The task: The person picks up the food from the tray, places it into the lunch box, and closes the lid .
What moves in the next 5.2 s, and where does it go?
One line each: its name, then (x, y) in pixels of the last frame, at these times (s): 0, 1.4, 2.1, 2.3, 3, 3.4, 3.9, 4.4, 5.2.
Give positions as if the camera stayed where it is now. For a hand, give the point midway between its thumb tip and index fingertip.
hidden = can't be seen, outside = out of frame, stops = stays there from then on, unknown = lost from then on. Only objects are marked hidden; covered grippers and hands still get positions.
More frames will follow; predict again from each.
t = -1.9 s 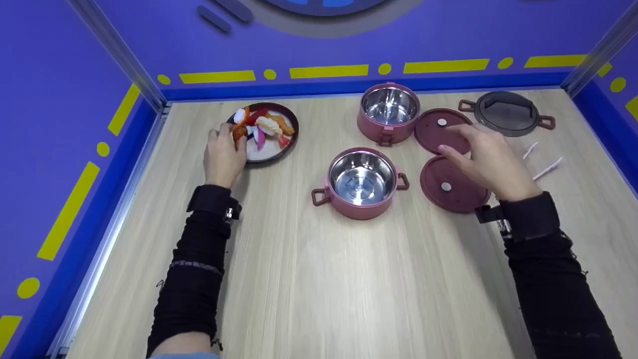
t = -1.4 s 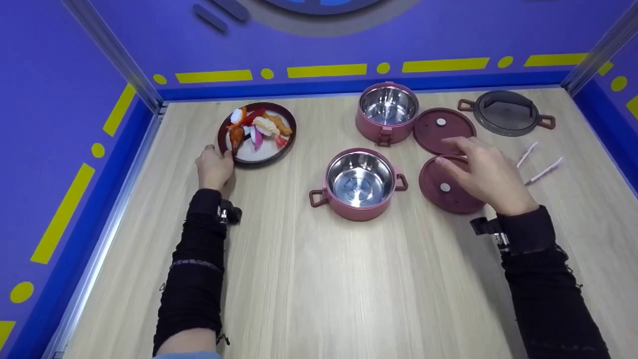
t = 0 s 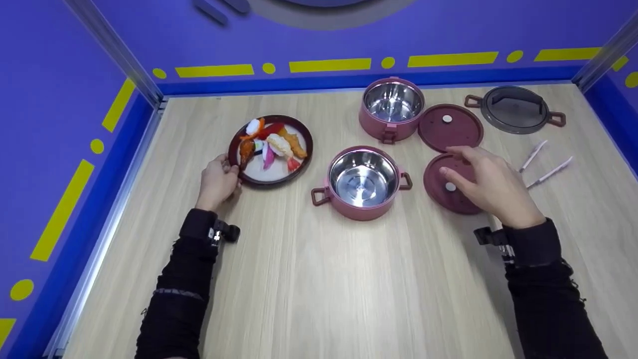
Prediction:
round dark red food tray: (270, 151) (282, 157) stops
pale pink tongs: (538, 170) (538, 170) (538, 170) (538, 170) (520, 173) (521, 173) (518, 171) (533, 167) (539, 159)
left hand: (240, 163) (248, 167) (290, 176) (303, 179) (328, 185) (335, 186) stops
right hand: (446, 164) (478, 158) (549, 166) (547, 174) (544, 172) (541, 173) (536, 180) (548, 184) (558, 177)

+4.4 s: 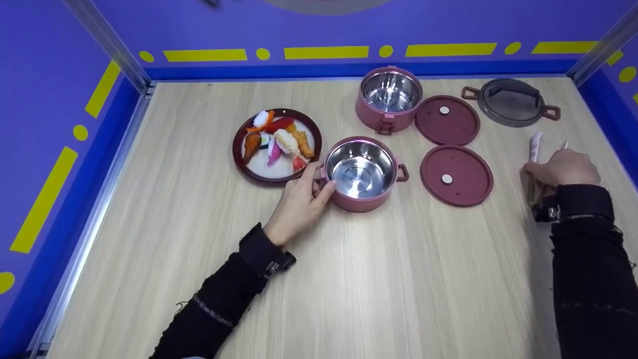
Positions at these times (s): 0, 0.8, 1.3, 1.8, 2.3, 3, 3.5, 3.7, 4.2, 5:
pale pink tongs: (541, 160) (546, 153) (555, 148) (555, 146) (546, 136) (511, 114) (457, 105) (430, 104) (383, 108) (322, 122)
right hand: (542, 177) (552, 170) (561, 165) (562, 163) (554, 152) (520, 132) (469, 119) (444, 116) (402, 122) (338, 131)

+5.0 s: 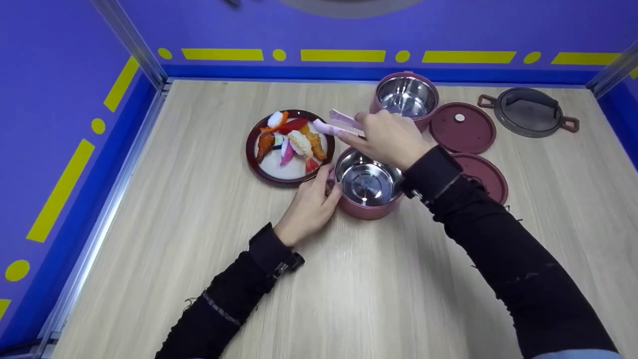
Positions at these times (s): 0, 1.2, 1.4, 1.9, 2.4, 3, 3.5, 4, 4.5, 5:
pale pink tongs: (341, 126) (316, 138) (315, 138) (315, 138) (315, 137) (318, 137) (315, 140) (315, 142) (317, 140) (324, 135)
shrimp sushi with red tail: (302, 147) (302, 147) (302, 147) (302, 147) (302, 147) (303, 146) (304, 140) (305, 141) (307, 139) (310, 133)
left hand: (342, 178) (341, 180) (341, 184) (342, 190) stops
right hand: (353, 135) (330, 147) (329, 147) (328, 148) (328, 147) (330, 149) (327, 149) (327, 150) (329, 150) (334, 142)

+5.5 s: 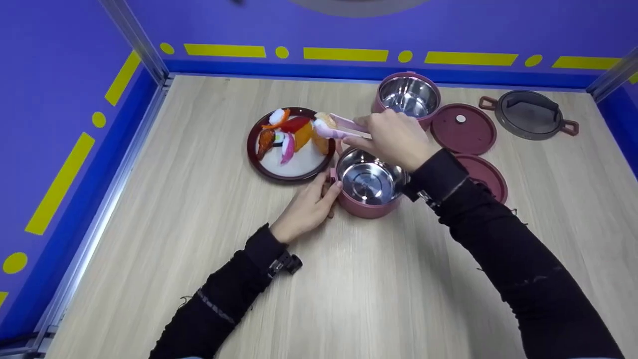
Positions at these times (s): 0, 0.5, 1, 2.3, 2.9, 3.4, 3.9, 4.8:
pale pink tongs: (342, 128) (354, 131) (375, 145) (384, 174) (383, 173) (384, 171) (376, 160) (323, 139)
shrimp sushi with red tail: (327, 125) (338, 127) (358, 141) (372, 175) stops
left hand: (344, 184) (343, 184) (344, 186) (344, 187) (344, 187) (341, 183) (296, 160) (245, 146)
right hand: (353, 137) (364, 140) (385, 155) (399, 186) (401, 188) (399, 185) (389, 173) (335, 150)

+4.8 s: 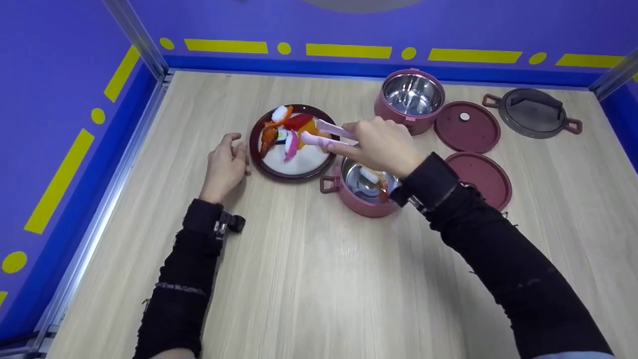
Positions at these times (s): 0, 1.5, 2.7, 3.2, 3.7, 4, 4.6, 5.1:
pale pink tongs: (328, 137) (302, 139) (303, 142) (301, 143) (296, 144) (297, 145) (303, 141) (309, 139)
right hand: (340, 148) (315, 152) (318, 157) (315, 156) (312, 159) (313, 158) (317, 154) (325, 152)

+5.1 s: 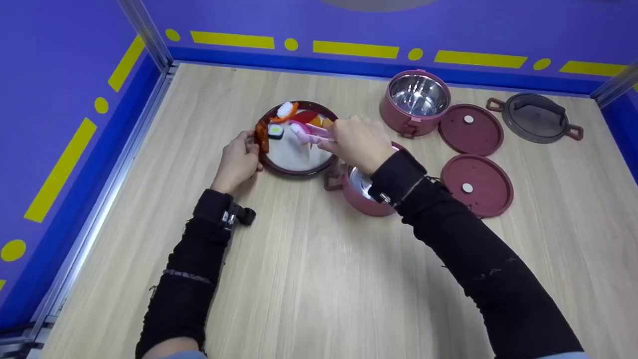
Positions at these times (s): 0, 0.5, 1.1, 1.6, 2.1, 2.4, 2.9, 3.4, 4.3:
pale pink tongs: (316, 136) (327, 129) (344, 131) (361, 136) (381, 147) (389, 159) (388, 180) stops
pink and white sushi: (302, 133) (312, 124) (327, 127) (343, 129) (363, 139) (371, 153) (371, 175) (366, 178) (366, 183)
left hand: (261, 142) (262, 144) (255, 145) (287, 143) (327, 160) (337, 163) (347, 166) stops
right hand: (332, 149) (340, 143) (357, 144) (375, 148) (395, 159) (401, 171) (403, 189) (399, 193) (398, 192)

